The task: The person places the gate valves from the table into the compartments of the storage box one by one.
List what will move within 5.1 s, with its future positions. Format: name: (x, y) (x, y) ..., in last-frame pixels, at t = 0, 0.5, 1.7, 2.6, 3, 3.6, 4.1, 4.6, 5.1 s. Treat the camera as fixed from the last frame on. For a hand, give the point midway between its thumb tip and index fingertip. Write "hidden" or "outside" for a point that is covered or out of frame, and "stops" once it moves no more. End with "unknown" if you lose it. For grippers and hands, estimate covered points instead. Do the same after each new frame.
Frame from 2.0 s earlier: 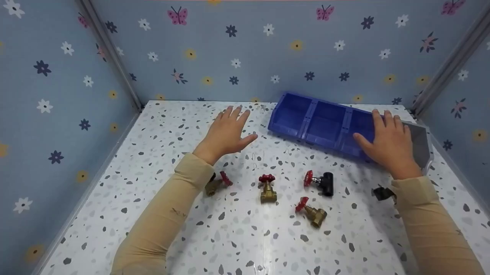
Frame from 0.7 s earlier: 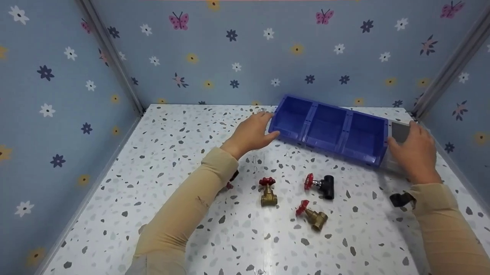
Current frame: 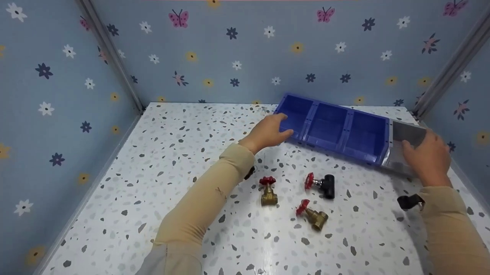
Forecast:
blue and gray four-compartment storage box: (347, 131) (347, 131) (346, 131) (344, 132) (341, 132) (331, 134) (323, 134) (312, 135) (303, 135)
left hand: (284, 121) (294, 122) (288, 129) (279, 132) (274, 132) (265, 134) (257, 137) (245, 143) (236, 145)
right hand: (412, 130) (415, 136) (420, 154) (419, 157) (416, 153) (412, 145) (401, 143) (385, 140) (374, 137)

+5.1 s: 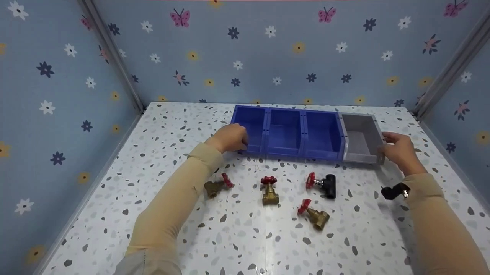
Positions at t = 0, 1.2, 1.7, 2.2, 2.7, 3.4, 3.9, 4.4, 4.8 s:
blue and gray four-compartment storage box: (304, 134) (291, 134) (287, 135) (282, 137) (277, 139) stops
left hand: (237, 144) (219, 121) (209, 127) (205, 131) (199, 134) (200, 129) stops
right hand: (375, 137) (360, 131) (355, 132) (349, 134) (344, 136) (349, 131) (349, 125) (343, 127) (340, 133)

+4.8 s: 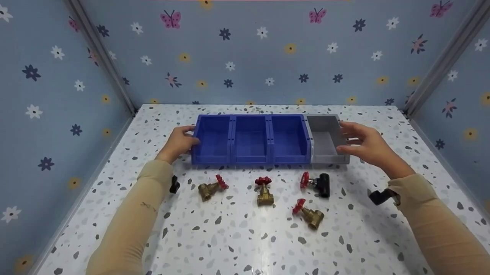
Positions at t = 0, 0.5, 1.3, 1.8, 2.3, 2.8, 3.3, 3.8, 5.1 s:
black gate valve with red handwheel: (317, 183) (317, 183) (317, 183) (317, 183) (317, 183) (318, 184) (317, 184) (320, 178) (323, 151)
right hand: (332, 132) (327, 146) (319, 172) (317, 180) (312, 185) (311, 187) (311, 189) (312, 182) (314, 155)

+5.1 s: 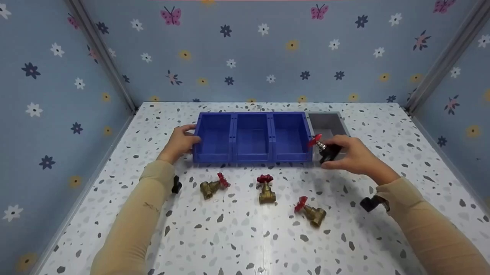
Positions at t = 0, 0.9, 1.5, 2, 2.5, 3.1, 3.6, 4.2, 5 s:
black gate valve with red handwheel: (325, 149) (331, 130) (334, 123) (334, 118) (332, 116) (329, 120) (328, 124) (326, 126) (323, 131)
right hand: (316, 152) (321, 131) (323, 122) (325, 117) (322, 116) (320, 118) (318, 122) (319, 123) (316, 128)

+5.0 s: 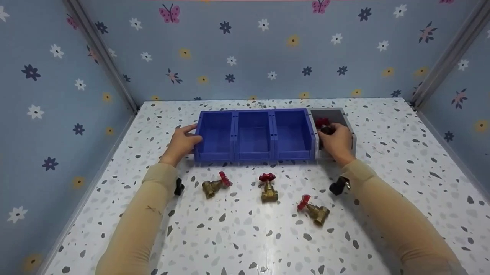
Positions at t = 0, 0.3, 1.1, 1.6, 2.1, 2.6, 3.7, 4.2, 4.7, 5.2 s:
black gate valve with red handwheel: (326, 128) (325, 129) (323, 134) (324, 135) stops
right hand: (318, 125) (317, 126) (318, 134) (319, 132) (323, 123) (325, 119) (316, 125) (311, 140) (307, 159) (310, 183)

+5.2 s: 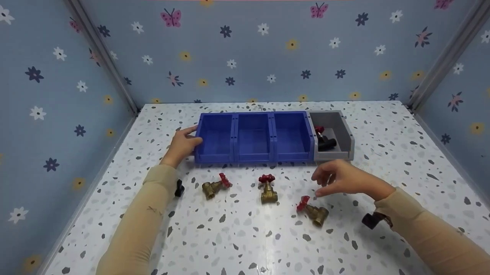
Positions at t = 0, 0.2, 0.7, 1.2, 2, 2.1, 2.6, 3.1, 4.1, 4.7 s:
brass gate valve with red handwheel: (313, 212) (313, 212) (313, 212) (313, 211) (313, 209) (313, 207) (313, 198) (313, 190) (309, 176) (306, 167)
right hand: (309, 184) (309, 192) (311, 209) (310, 217) (310, 216) (310, 215) (309, 206) (308, 197) (300, 181) (296, 172)

